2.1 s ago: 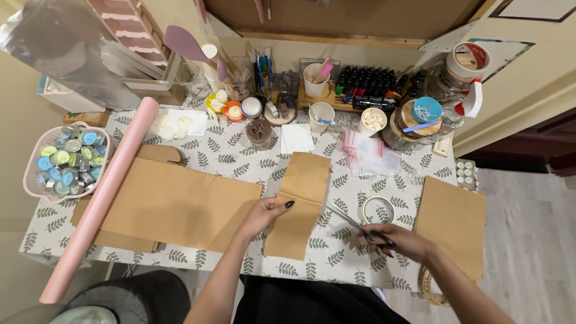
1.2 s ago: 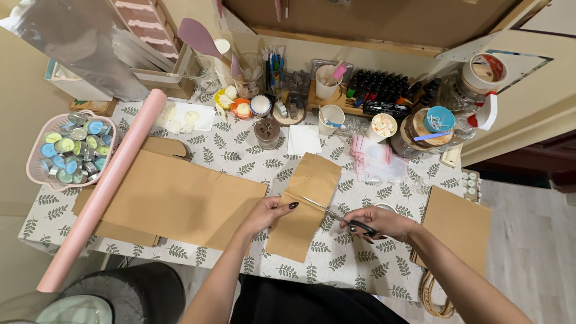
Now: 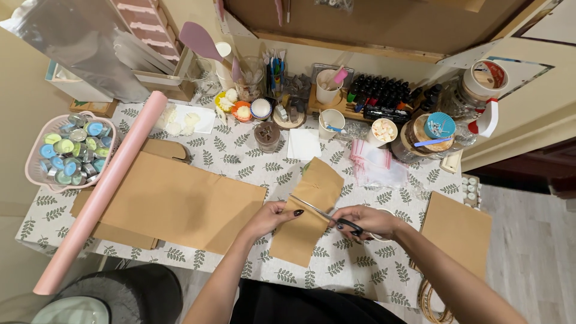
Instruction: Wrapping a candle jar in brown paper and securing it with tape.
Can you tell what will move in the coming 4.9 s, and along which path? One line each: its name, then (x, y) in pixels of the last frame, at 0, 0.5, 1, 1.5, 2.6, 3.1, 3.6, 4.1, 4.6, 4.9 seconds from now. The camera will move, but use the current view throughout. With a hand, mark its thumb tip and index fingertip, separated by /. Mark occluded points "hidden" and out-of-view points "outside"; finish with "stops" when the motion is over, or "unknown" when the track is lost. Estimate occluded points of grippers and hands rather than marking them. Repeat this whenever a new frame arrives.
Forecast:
black-handled scissors: (333, 220) (327, 224) (315, 226) (326, 220) stops
squarish brown paper piece: (320, 184) (320, 178) (320, 178) (317, 177) (319, 172) (316, 170) (314, 172) (314, 174) (314, 171) (319, 136)
rectangular brown paper piece: (296, 237) (291, 237) (270, 224) (269, 213) stops
glass candle jar: (306, 167) (306, 167) (306, 167) (306, 167) (306, 167) (306, 167) (314, 166) (314, 169) (316, 166) (325, 143)
left hand: (298, 214)/(300, 216) (288, 218)/(285, 224) (261, 187)/(251, 181) (303, 198)/(297, 194) (316, 198)/(320, 158) (314, 193)/(318, 151) (313, 193)/(318, 161) (314, 195)/(318, 162) (318, 191)/(318, 163) (322, 160)/(323, 132)
right hand: (342, 232)/(330, 228) (335, 237)/(326, 231) (326, 242)/(324, 230) (337, 177)/(335, 178) (323, 192)/(329, 155) (320, 190)/(323, 161) (327, 195)/(325, 166) (325, 198)/(325, 169) (327, 191)/(322, 166) (350, 157)/(342, 140)

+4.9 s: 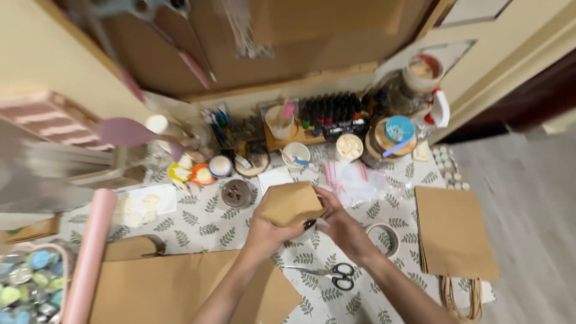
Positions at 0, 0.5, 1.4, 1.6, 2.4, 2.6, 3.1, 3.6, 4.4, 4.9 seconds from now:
squarish brown paper piece: (292, 203) (294, 173) (290, 201) (283, 230) (252, 258) (273, 273) (276, 260) (261, 246) (259, 231) (283, 204)
glass candle jar: (301, 223) (332, 266) outside outside outside outside outside outside outside (278, 278)
left hand: (304, 225)/(294, 191) (312, 205)/(301, 152) (311, 246)/(280, 158) (317, 273)/(277, 159) (299, 277)/(254, 197) (318, 289)/(268, 207) (315, 283)/(260, 203) (296, 274)/(264, 189) (300, 238)/(254, 181) (328, 220)/(266, 186)
right hand: (330, 210)/(315, 188) (349, 172)/(283, 196) (332, 181)/(280, 196) (320, 191)/(272, 208) (341, 216)/(344, 158) (326, 224)/(289, 191) (322, 214)/(296, 199) (299, 297)/(293, 200) (260, 276)/(291, 181) (334, 198)/(303, 183)

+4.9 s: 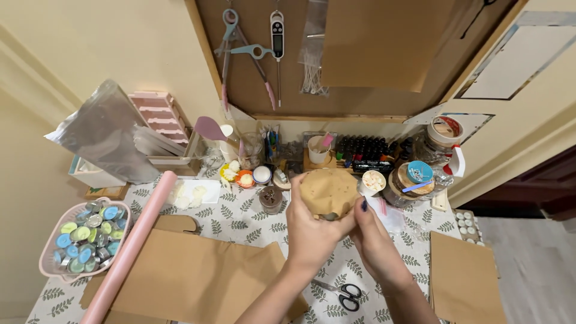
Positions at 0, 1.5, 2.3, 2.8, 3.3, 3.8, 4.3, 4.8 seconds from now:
squarish brown paper piece: (328, 192) (358, 197) (344, 229) (347, 239) (350, 243) (349, 252) (346, 251) (344, 250)
glass candle jar: (329, 212) (355, 235) (344, 242) (346, 250) (349, 252) (348, 259) (346, 258) (344, 257)
left hand: (360, 207)/(320, 176) (365, 225)/(332, 169) (368, 261)/(348, 175) (370, 282)/(355, 205) (368, 280)/(352, 209) (373, 306)/(356, 215) (376, 304)/(355, 219) (363, 287)/(352, 219)
right hand: (364, 202)/(340, 192) (374, 224)/(352, 189) (374, 254)/(327, 217) (376, 273)/(328, 221) (390, 289)/(335, 224) (390, 276)/(342, 227) (381, 281)/(325, 219) (381, 281)/(331, 237)

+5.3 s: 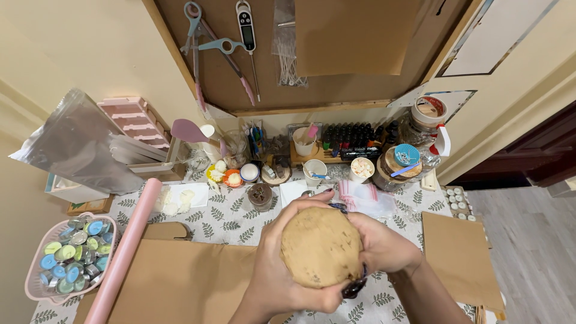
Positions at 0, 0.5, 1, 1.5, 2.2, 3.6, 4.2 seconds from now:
squarish brown paper piece: (321, 247) (313, 245) (307, 222) (311, 213) (319, 209) (330, 231) (316, 236)
glass candle jar: (321, 254) (315, 251) (310, 233) (313, 225) (322, 222) (329, 240) (316, 245)
left hand: (340, 287)/(332, 217) (331, 282)/(322, 211) (335, 250)/(308, 189) (342, 224)/(306, 187) (362, 225)/(312, 183) (349, 242)/(323, 216) (330, 249)/(309, 228)
right hand: (360, 268)/(320, 228) (326, 280)/(305, 230) (343, 215)/(326, 189) (324, 261)/(345, 210) (315, 259)/(349, 209) (329, 264)/(344, 232) (321, 265)/(326, 242)

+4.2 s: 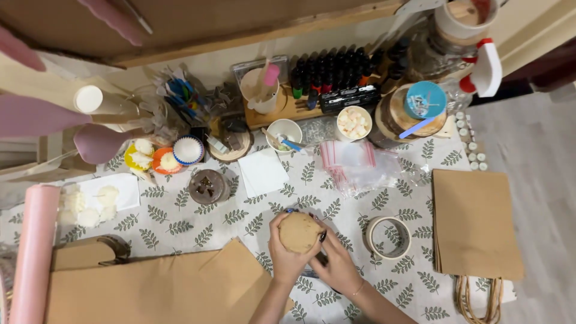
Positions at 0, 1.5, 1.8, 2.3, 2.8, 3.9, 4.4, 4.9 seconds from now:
squarish brown paper piece: (300, 231) (295, 253) (295, 253) (295, 253) (295, 253) hidden hidden hidden
rectangular brown paper piece: (238, 281) (238, 281) (238, 281) (239, 296) outside (303, 259) (294, 243) (291, 248)
left hand: (320, 238)/(289, 215) (240, 310)/(199, 301) outside/(209, 318) (235, 312)/(239, 306) outside/(239, 320) (250, 246)/(248, 248) (261, 237)/(260, 233) (308, 264)/(313, 251)
right hand: (310, 255)/(314, 227) (350, 234)/(343, 222) (305, 288)/(302, 275) (276, 295)/(275, 292) outside (347, 244)/(340, 251) (324, 235)/(325, 246) (327, 241)/(325, 237)

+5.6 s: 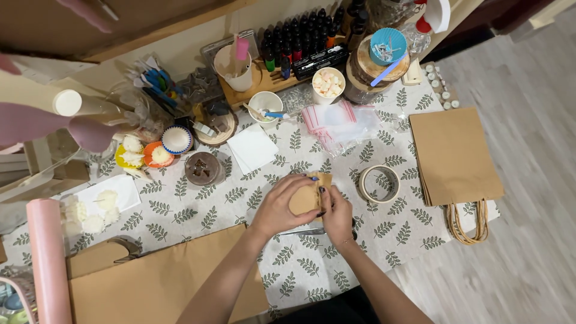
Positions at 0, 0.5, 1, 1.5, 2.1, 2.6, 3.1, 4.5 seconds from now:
rectangular brown paper piece: (306, 198) (301, 198) (301, 198) (302, 200) (304, 201) (297, 201) (290, 303) outside
glass candle jar: (306, 202) (306, 202) (306, 202) (306, 202) (304, 205) (298, 210) outside outside
left hand: (317, 213)/(311, 183) (316, 214)/(300, 177) (314, 214)/(296, 175) (314, 221)/(298, 177) (312, 222)/(302, 178) (313, 223)/(296, 185) outside/(281, 291) outside
right hand: (324, 190)/(324, 196) (318, 197)/(317, 193) (327, 198)/(323, 173) (301, 223)/(307, 177) (304, 224)/(310, 178) (301, 222)/(302, 183) outside/(290, 274) outside

